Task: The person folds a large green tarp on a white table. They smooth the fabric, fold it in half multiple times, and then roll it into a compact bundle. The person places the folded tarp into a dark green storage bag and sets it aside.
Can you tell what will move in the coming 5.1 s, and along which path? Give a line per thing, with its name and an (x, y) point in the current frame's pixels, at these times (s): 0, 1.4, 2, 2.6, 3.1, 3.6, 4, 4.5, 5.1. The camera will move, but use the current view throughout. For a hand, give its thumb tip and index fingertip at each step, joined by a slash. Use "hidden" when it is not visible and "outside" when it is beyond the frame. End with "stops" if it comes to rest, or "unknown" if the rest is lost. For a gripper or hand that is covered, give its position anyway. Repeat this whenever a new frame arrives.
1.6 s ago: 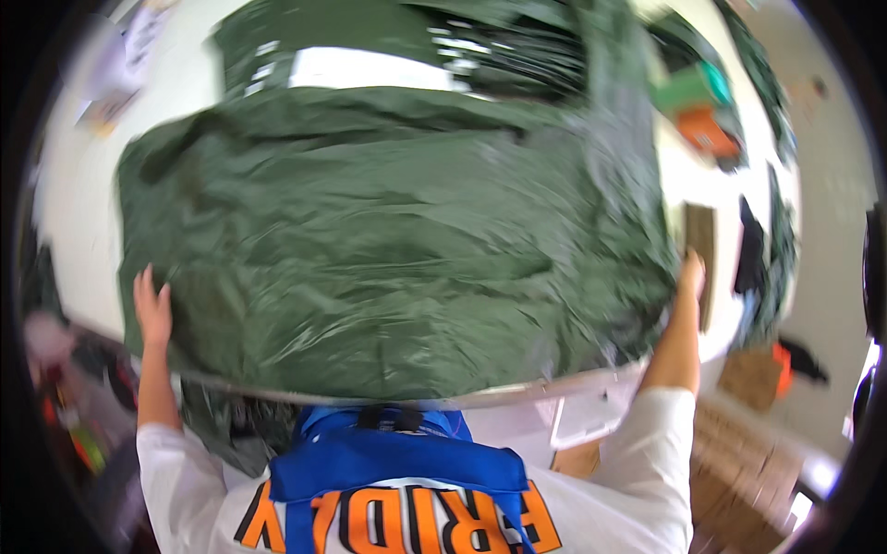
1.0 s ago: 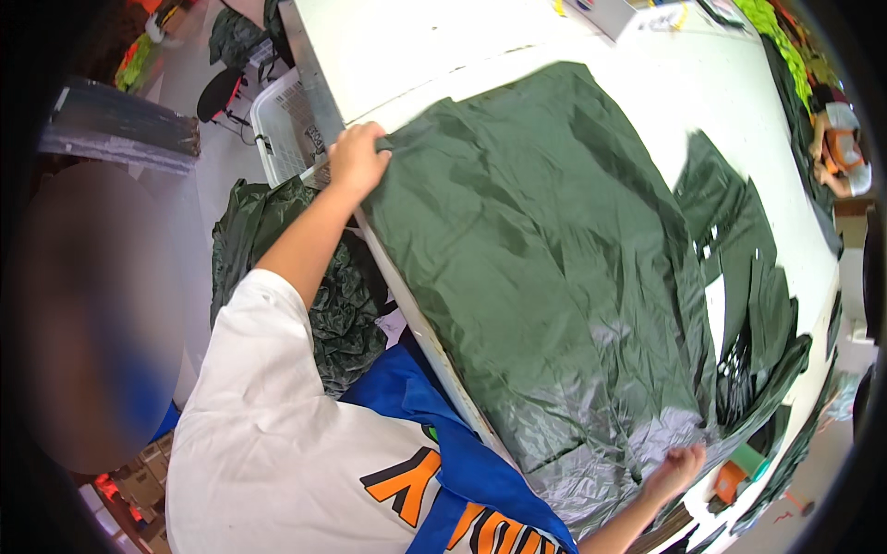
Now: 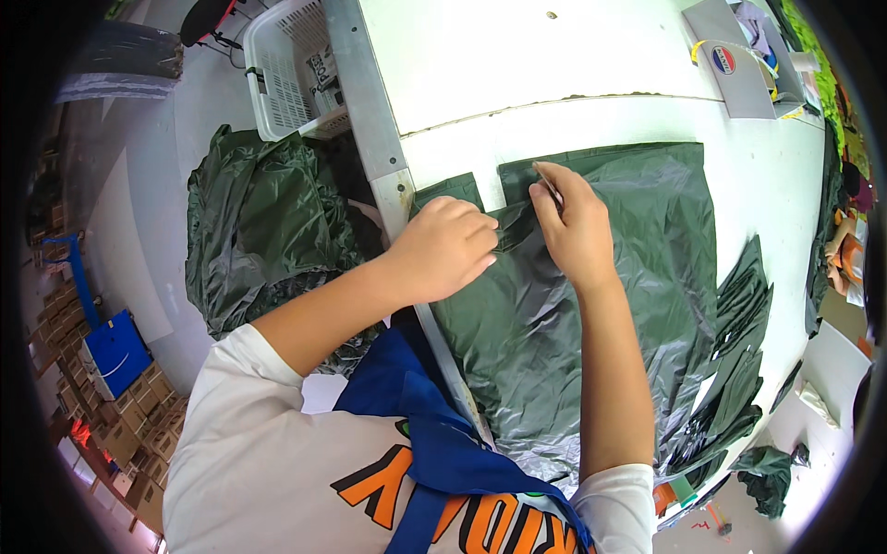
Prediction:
large green tarp (raincoat-like sheet): (575, 305) (561, 301) (561, 299) (574, 309) (584, 329) (599, 385) (599, 419) (616, 440) (566, 375)
red-handled thread snips: (550, 190) (533, 202) (549, 174) (629, 178) (610, 372) (587, 448) (635, 497) stops
left hand: (488, 255)/(493, 243) (387, 110)/(370, 83) (502, 261)/(522, 221) (484, 232)/(480, 213) (585, 231)/(600, 199) (679, 275)/(702, 262) (674, 313)/(708, 313) (628, 475)/(648, 472) (608, 474)/(624, 466)
right hand: (541, 189)/(542, 170) (526, 213)/(543, 196) (558, 186)/(561, 164) (623, 189)/(635, 173) (611, 440)/(629, 431) (591, 440)/(609, 431) (635, 492)/(636, 495) (691, 476)/(690, 472) (623, 489)/(641, 482)

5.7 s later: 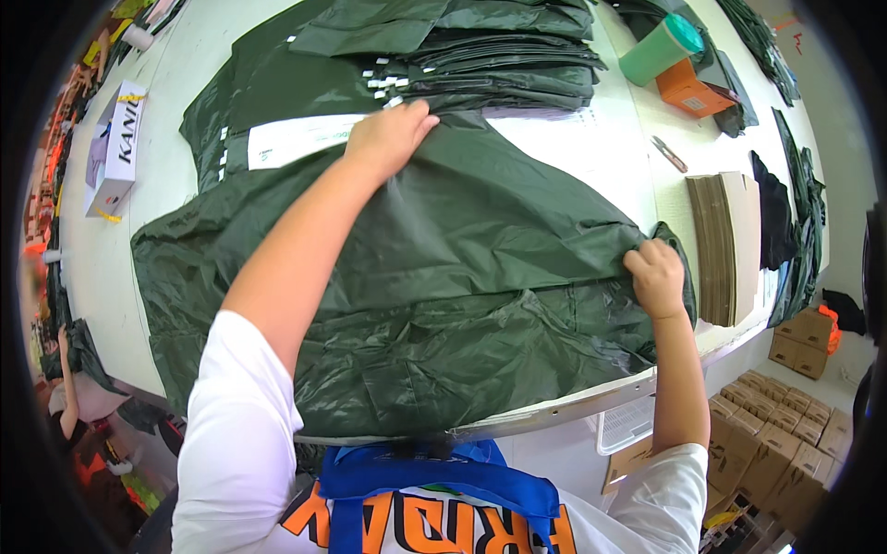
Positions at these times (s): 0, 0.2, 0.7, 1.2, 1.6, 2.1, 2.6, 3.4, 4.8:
large green tarp (raincoat-like sheet): (416, 284) (402, 287) (357, 294) (324, 330) (324, 329) (375, 286) (354, 294) (342, 292) (336, 365)
left hand: (437, 125)/(420, 122) (414, 146)/(414, 115) (242, 299)/(235, 303) (205, 330)/(193, 303) (229, 336)/(225, 330) (227, 253)/(235, 243) (211, 260)/(207, 256) (187, 224)/(192, 218) (253, 428)/(245, 427)
right hand: (634, 263)/(635, 265) (602, 258)/(600, 245) (338, 320)/(328, 253) (287, 306)/(281, 258) (281, 299)/(291, 302) (495, 187)/(507, 147) (486, 168)/(486, 134) unknown

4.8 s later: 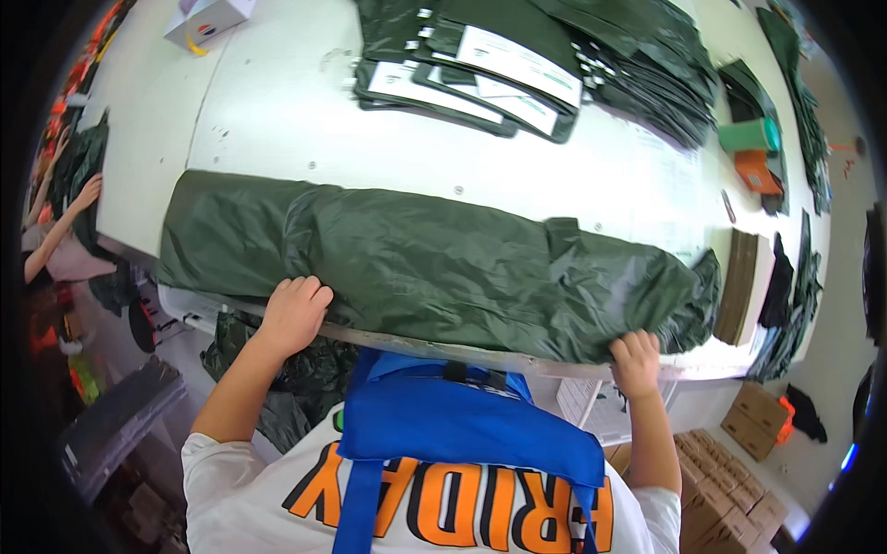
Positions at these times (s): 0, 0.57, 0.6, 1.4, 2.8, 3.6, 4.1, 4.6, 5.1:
large green tarp (raincoat-like sheet): (437, 270) (504, 279) (504, 280) (512, 283) (499, 288) (499, 295) (498, 301) (491, 303) (488, 306)
red-handled thread snips: (729, 205) (729, 205) (729, 205) (729, 205) (729, 205) (708, 215) (630, 195) (570, 226) (578, 219)
left hand: (325, 313)/(316, 309) (387, 296)/(389, 252) (386, 296)/(387, 252) (428, 285)/(423, 242) (535, 229)/(517, 209) (531, 228)/(518, 219) (528, 223)/(518, 221) stops
right hand: (619, 354)/(620, 354) (692, 292)/(691, 274) (693, 291)/(692, 275) (644, 281)/(649, 260) (715, 221)/(729, 208) (708, 220)/(724, 217) (638, 208)/(630, 202) (563, 237)/(560, 226) (572, 228)/(571, 217)

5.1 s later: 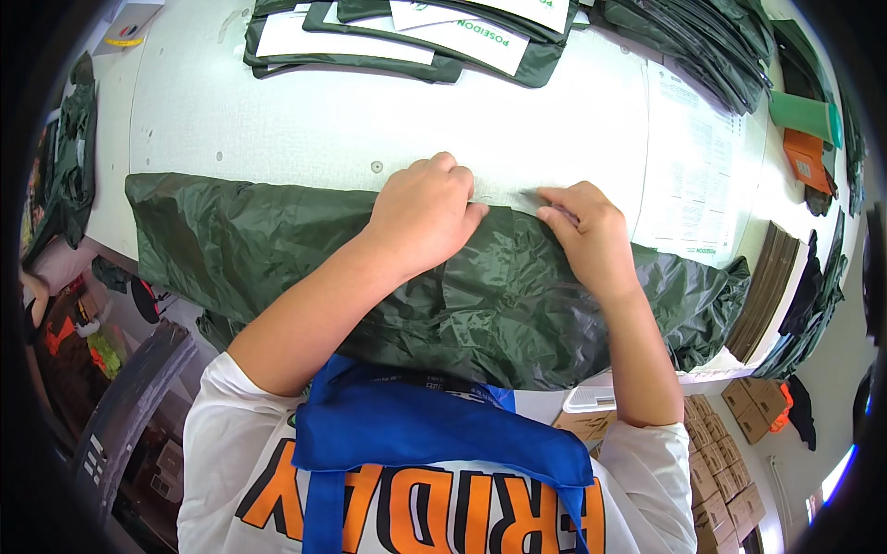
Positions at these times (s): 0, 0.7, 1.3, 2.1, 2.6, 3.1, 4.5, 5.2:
large green tarp (raincoat-like sheet): (443, 294) (410, 267) (410, 267) (343, 223) (285, 366) (589, 264) (564, 258) (585, 286)
red-handled thread snips: (552, 205) (542, 203) (593, 165) stops
left hand: (472, 209)/(457, 203) (492, 284)/(508, 269) (460, 314)/(480, 246) (192, 262)/(194, 256) unknown
right hand: (547, 213)/(548, 195) (524, 218)/(526, 197) (477, 326)/(496, 283) (455, 299)/(476, 254) (398, 337)/(408, 288) (369, 331)/(376, 290) (730, 290)/(725, 294) (726, 315)/(724, 320)

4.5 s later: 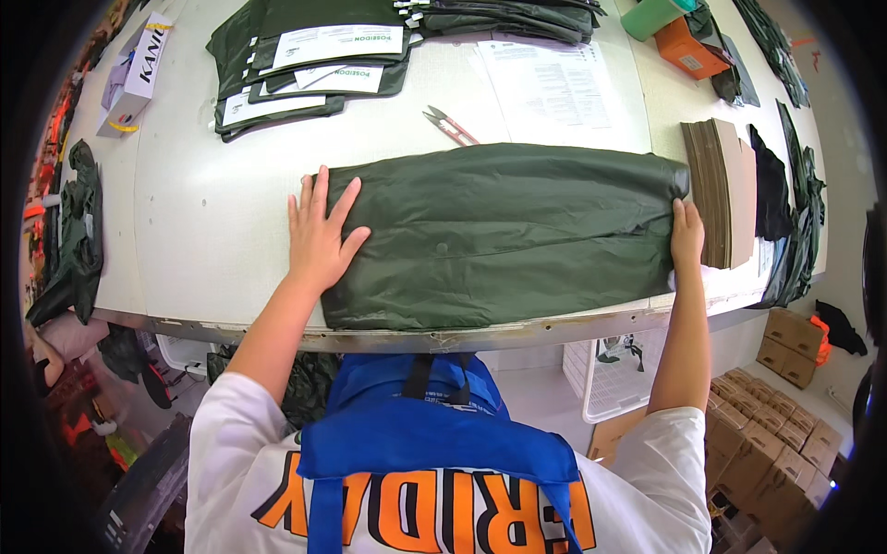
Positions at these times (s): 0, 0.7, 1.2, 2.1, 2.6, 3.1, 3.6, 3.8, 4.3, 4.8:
large green tarp (raincoat-like sheet): (492, 235) (510, 245) (502, 238) (538, 245) (608, 244) (590, 233) (473, 255) (470, 255) (452, 292) (452, 288)
left hand: (372, 235)/(361, 189) (371, 231)/(365, 187) (442, 268)/(436, 211) (540, 303)/(501, 193) (537, 330)/(561, 258) (500, 247)/(532, 253) (434, 322)/(443, 294) (414, 314)/(427, 292) (395, 349)/(411, 327) (399, 348)/(408, 323)
right hand: (670, 203)/(671, 213) (676, 226)/(677, 233) (604, 213)/(622, 179) (531, 233)/(516, 204) (591, 290)/(574, 275) (660, 265)/(641, 269) (518, 356)/(512, 342) (598, 273)/(575, 264) (527, 321)/(523, 303) (528, 326)/(508, 316)

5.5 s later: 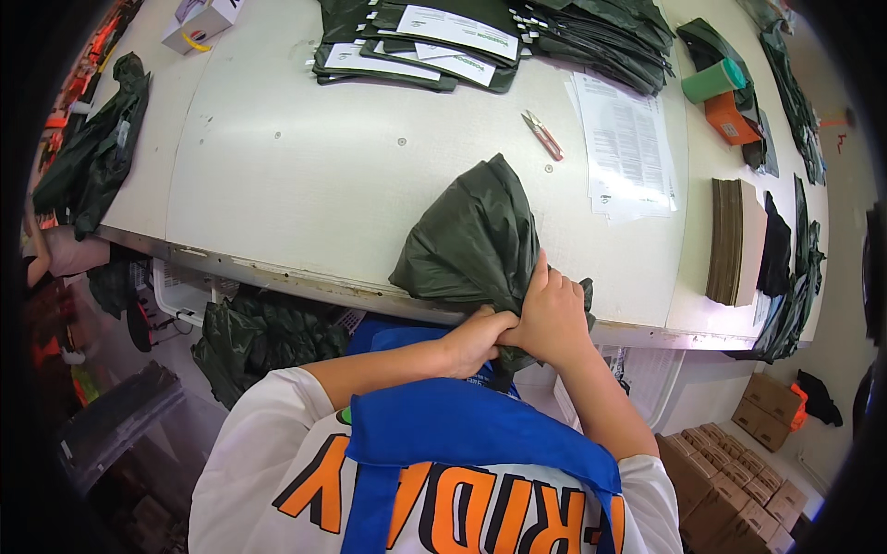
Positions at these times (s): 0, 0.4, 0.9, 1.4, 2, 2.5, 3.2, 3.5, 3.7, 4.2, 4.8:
large green tarp (raincoat-like sheet): (482, 256) (458, 279) (437, 281) (466, 266) (449, 286) (462, 307) (477, 298) (463, 287) (463, 341) (479, 274) (468, 260)
dark green storage bag with white label: (344, 33) (344, 33) (344, 33) (362, 59) (376, 195) (380, 197) (365, 208) (340, 190) (404, 184) (482, 142) (469, 159)
left hand: (519, 322)/(525, 325) (440, 207)/(421, 172) (367, 108)/(356, 100) (346, 119)/(337, 111) (384, 269)/(387, 233) (375, 260)/(376, 247) (425, 302)/(421, 296) (441, 213)/(438, 206) (497, 282)/(502, 277) (421, 234)/(411, 188) (427, 269)/(429, 242)
right hand: (503, 329)/(546, 251) (520, 335)/(524, 276) (498, 340)/(504, 289) (520, 323)/(532, 280) (521, 325)/(517, 282) (528, 356)/(520, 311) (476, 309)/(499, 277) (472, 308)/(490, 263) (477, 283)/(487, 258) (502, 247)/(502, 228) (514, 214)/(515, 210)

